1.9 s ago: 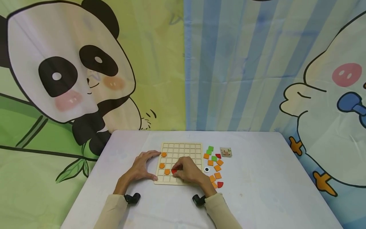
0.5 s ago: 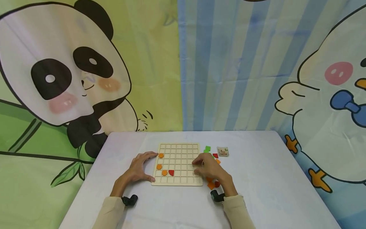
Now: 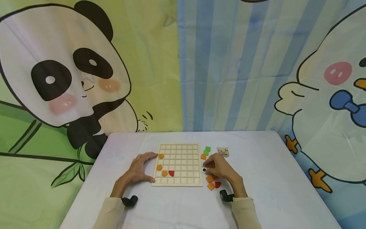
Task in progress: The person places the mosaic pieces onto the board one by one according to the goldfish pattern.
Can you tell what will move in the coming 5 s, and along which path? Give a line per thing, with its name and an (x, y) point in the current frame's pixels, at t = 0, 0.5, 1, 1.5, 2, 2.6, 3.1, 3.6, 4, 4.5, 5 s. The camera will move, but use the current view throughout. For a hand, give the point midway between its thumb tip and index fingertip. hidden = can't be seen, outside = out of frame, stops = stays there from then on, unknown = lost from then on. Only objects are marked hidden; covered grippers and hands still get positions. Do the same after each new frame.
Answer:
black and white eye piece: (204, 170) (204, 170) (205, 168) (202, 167) (193, 168) (185, 168) (180, 167) (176, 166) (174, 166) stops
right hand: (204, 170) (203, 171) (203, 170) (200, 169) (191, 171) (183, 170) (178, 169) (174, 168) (171, 167) stops

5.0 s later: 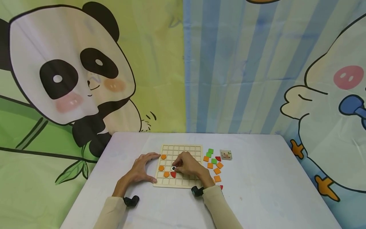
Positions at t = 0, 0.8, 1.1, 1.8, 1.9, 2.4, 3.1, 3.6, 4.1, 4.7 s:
right hand: (172, 169) (174, 168) (181, 166) (204, 162) (206, 162) (215, 157) (215, 158) (215, 158) (215, 158) (217, 164)

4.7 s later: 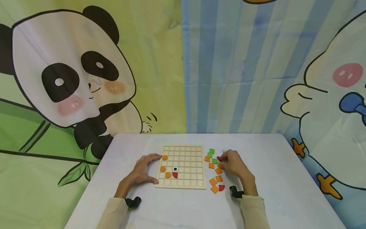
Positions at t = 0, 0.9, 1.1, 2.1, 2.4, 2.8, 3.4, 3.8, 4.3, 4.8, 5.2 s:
orange square mosaic piece: (220, 165) (221, 166) (221, 164) (192, 162) (187, 164) (182, 164) (179, 164) (178, 163) stops
right hand: (219, 164) (220, 167) (219, 166) (191, 164) (185, 164) (180, 165) (177, 164) (176, 164) stops

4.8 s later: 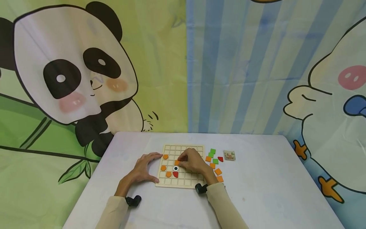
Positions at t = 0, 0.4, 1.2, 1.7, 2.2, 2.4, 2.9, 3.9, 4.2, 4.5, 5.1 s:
red quarter-circle mosaic piece: (220, 159) (220, 159) (220, 159) (220, 159) (221, 158) (220, 158) (214, 157) (186, 155) (181, 154) (179, 156) (177, 158)
right hand: (176, 163) (175, 163) (205, 156) (218, 159) (218, 161) (218, 160) (212, 158) (184, 156) (180, 153) (176, 154) (175, 156)

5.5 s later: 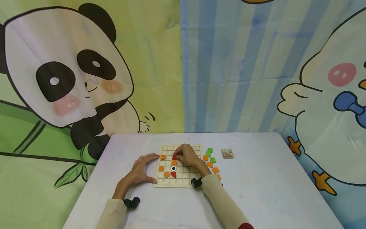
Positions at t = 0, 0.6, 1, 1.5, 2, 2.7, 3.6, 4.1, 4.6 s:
orange square mosaic piece: (216, 170) (216, 170) (216, 170) (216, 170) (216, 170) (215, 169) (203, 167) (190, 172) (183, 174)
right hand: (172, 157) (176, 154) (186, 152) (200, 153) (212, 161) (215, 171) (204, 170) (190, 174) (183, 176)

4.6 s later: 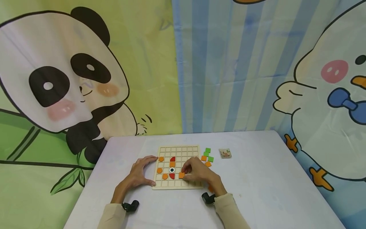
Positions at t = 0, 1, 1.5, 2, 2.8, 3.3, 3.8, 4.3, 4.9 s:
orange square mosaic piece: (208, 164) (208, 164) (208, 164) (209, 167) (190, 168) (182, 168) (180, 169) stops
right hand: (182, 177) (179, 174) (205, 165) (208, 168) (189, 170) (180, 170) (179, 170) (177, 170) (193, 161)

